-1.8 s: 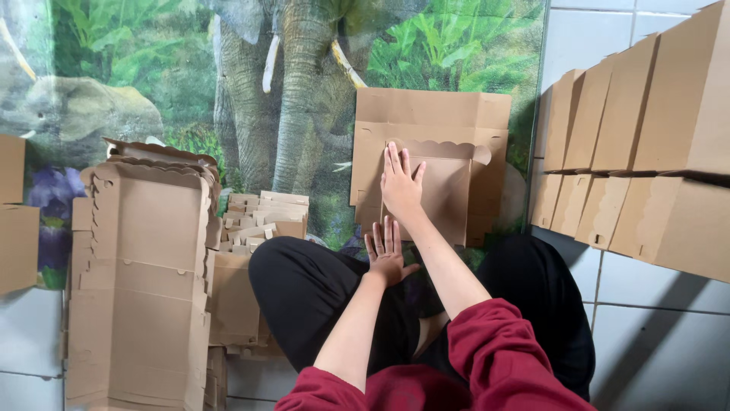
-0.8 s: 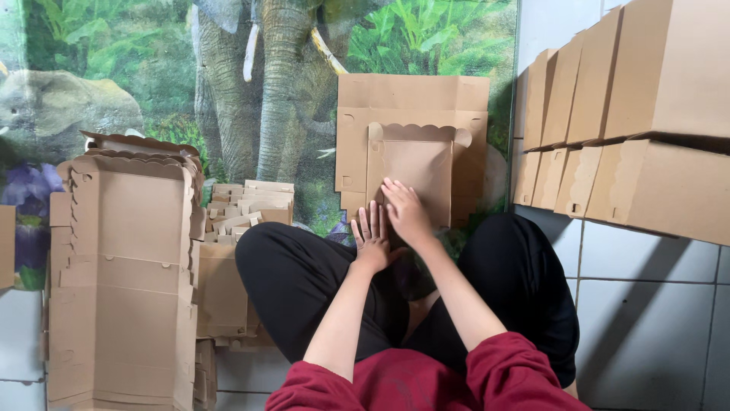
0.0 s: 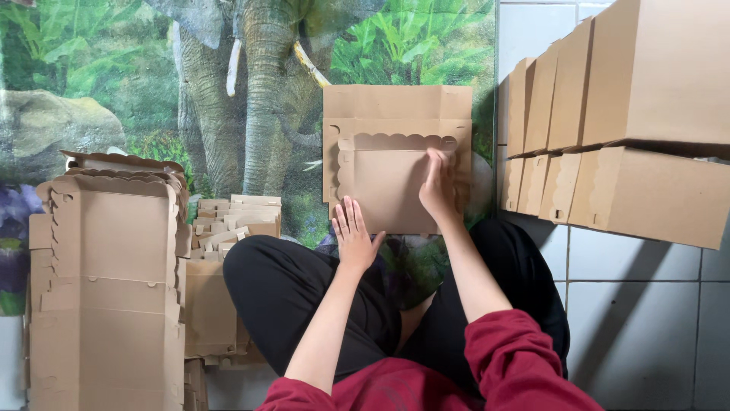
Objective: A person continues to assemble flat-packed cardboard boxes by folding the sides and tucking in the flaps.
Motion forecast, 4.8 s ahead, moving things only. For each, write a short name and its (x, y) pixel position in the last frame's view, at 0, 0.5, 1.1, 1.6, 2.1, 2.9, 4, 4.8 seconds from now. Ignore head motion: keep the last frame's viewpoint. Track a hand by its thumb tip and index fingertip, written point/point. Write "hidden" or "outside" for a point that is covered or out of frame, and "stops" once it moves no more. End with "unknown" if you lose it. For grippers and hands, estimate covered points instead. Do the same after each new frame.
left hand: (385, 234)/(355, 202) (386, 236)/(355, 204) (387, 232)/(356, 204) (386, 230)/(355, 202) (385, 230)/(355, 202) (386, 229)/(357, 205) (385, 234)/(354, 202) (368, 250)/(368, 229)
right hand: (435, 183)/(428, 149) (418, 186)/(402, 157) (371, 177)/(368, 152) (396, 197)/(380, 155) (437, 179)/(439, 141) (361, 181)/(356, 154) (433, 236)/(439, 204) (427, 225)/(444, 216)

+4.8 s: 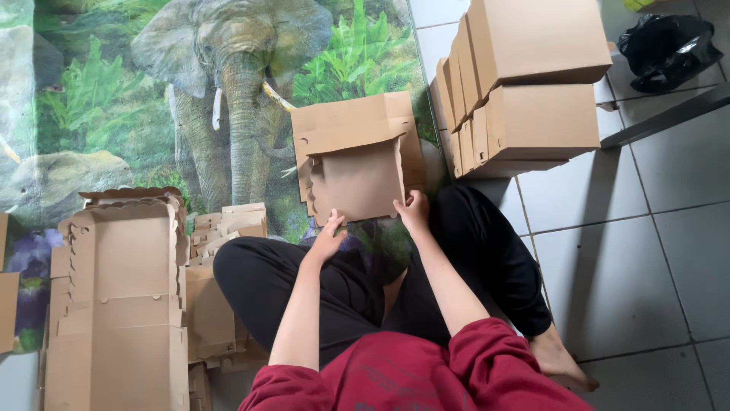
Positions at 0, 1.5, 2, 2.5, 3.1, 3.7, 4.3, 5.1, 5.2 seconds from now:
brown cardboard box blank with scalloped lid: (357, 159) (324, 134) (333, 127) (335, 129) (333, 125) (337, 124) (336, 126) (341, 141) (342, 143)
left hand: (347, 232)/(345, 216) (362, 255)/(361, 237) (364, 245)/(356, 236) (358, 243)/(347, 233) (294, 227)/(289, 213) (345, 236)/(329, 214) (347, 237)/(336, 215) (342, 238)/(342, 226) (346, 235)/(346, 224)
right hand: (394, 202)/(408, 193) (416, 79)/(412, 82) (396, 200)/(410, 188) (403, 199)/(407, 207) (376, 226)/(374, 203) (379, 224)/(378, 204) (391, 217)/(370, 196) (398, 213)/(387, 210) (399, 211)/(390, 211)

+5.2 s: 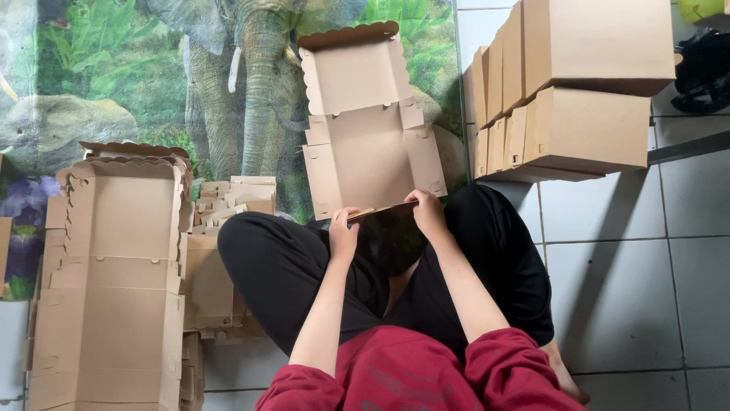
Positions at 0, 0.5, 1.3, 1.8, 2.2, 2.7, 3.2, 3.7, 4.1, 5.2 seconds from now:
left hand: (358, 222)/(359, 210) (361, 206)/(358, 209) (356, 206)/(341, 208) (356, 206)/(349, 212) (353, 211)/(348, 211) (350, 217)/(343, 202) (365, 232)/(372, 206) (371, 229)/(373, 208) (366, 243)/(366, 220) (360, 236)/(360, 215)
right hand: (415, 204)/(406, 203) (409, 198)/(414, 183) (384, 243)/(366, 212) (382, 238)/(371, 210) (404, 228)/(396, 196) (412, 212)/(405, 179) (400, 222)/(392, 199) (387, 230)/(378, 205) (385, 232)/(377, 204) (396, 215)/(386, 179)

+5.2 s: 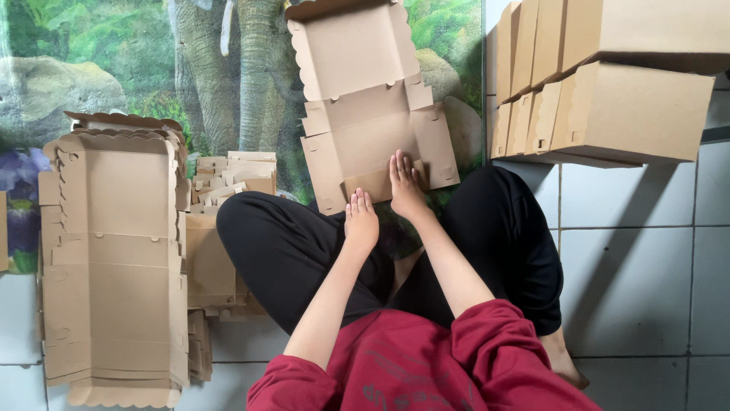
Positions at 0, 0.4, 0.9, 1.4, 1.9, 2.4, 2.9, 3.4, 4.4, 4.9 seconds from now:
brown cardboard box blank with scalloped lid: (365, 103) (364, 103) (363, 103) (363, 104) (364, 103) (362, 106) (368, 109) (364, 97) (373, 87) (373, 88)
left hand: (365, 218)/(365, 195) (363, 221)/(365, 195) (361, 223)/(364, 196) (362, 227)/(365, 197) (360, 231)/(365, 197) (353, 219)/(340, 182) (386, 242)/(374, 211) (386, 214)/(372, 178) (378, 217)/(357, 189) (377, 216)/(354, 189)
right hand: (404, 198)/(394, 158) (404, 202)/(397, 162) (402, 219)/(394, 182) (386, 222)/(366, 187) (412, 203)/(415, 161) (425, 162)/(425, 154) (403, 227)/(413, 199) (385, 218)/(409, 187) (395, 207)/(406, 181) (396, 215)/(404, 186)

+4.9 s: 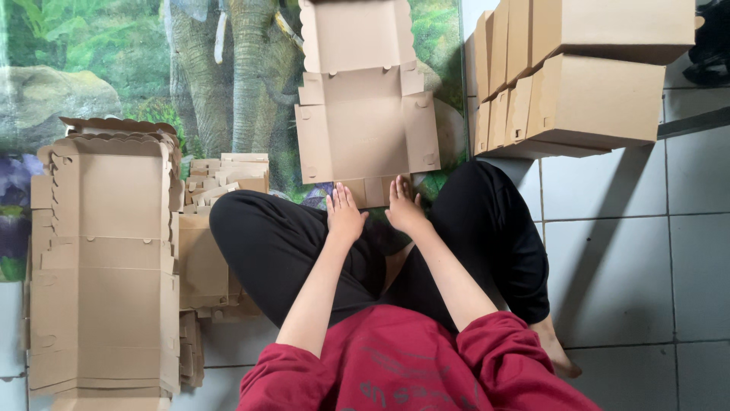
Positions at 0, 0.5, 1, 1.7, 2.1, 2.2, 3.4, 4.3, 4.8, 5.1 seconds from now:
brown cardboard box blank with scalloped lid: (362, 90) (361, 101) (362, 102) (354, 103) (352, 102) (353, 103) (351, 102) stops
left hand: (368, 213)/(346, 188) (348, 219)/(341, 200) (362, 223)/(342, 202) (364, 228)/(343, 202) (382, 236)/(383, 196) (384, 231)/(385, 194) (385, 238)/(380, 190) stops
right hand: (386, 211)/(394, 183) (383, 224)/(392, 203) (422, 174)/(432, 148) (371, 202)/(386, 167) (388, 200)/(383, 174) (392, 204)/(383, 176) (397, 183)/(391, 149) (392, 126)/(391, 105) (389, 108)/(386, 86) (388, 102)/(385, 82)

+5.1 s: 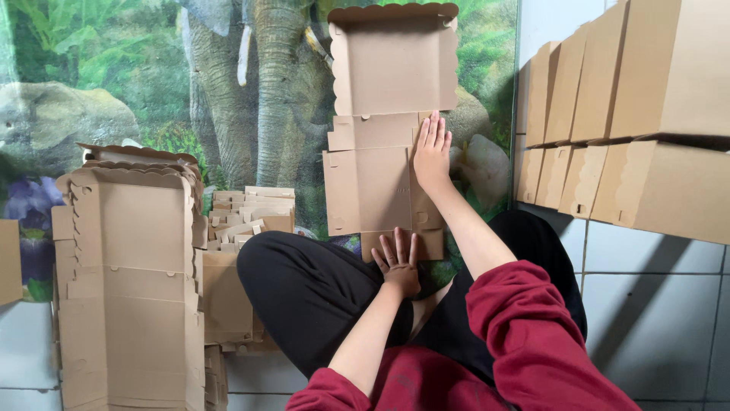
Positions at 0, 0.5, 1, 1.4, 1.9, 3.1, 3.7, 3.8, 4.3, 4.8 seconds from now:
brown cardboard box blank with scalloped lid: (387, 132) (386, 133) (387, 135) (386, 135) (384, 134) (384, 136) (385, 143) (386, 144) (386, 145) (399, 150)
left hand: (414, 287)/(412, 237) (414, 286)/(412, 237) (422, 276)/(412, 237) (418, 285)/(412, 238) (413, 285)/(411, 237) (413, 287)/(411, 239) (412, 281)/(408, 245) (410, 281)/(406, 245) (371, 251)/(356, 233) (369, 245)/(347, 227)
right hand: (428, 140)/(427, 118) (428, 211)/(425, 187) (429, 251)/(426, 223) (431, 249)/(427, 215) (427, 208)/(426, 165) (424, 172)/(421, 147) (416, 248)/(415, 221) (419, 257)/(415, 226) (419, 268)/(417, 229) (422, 271)/(419, 231)

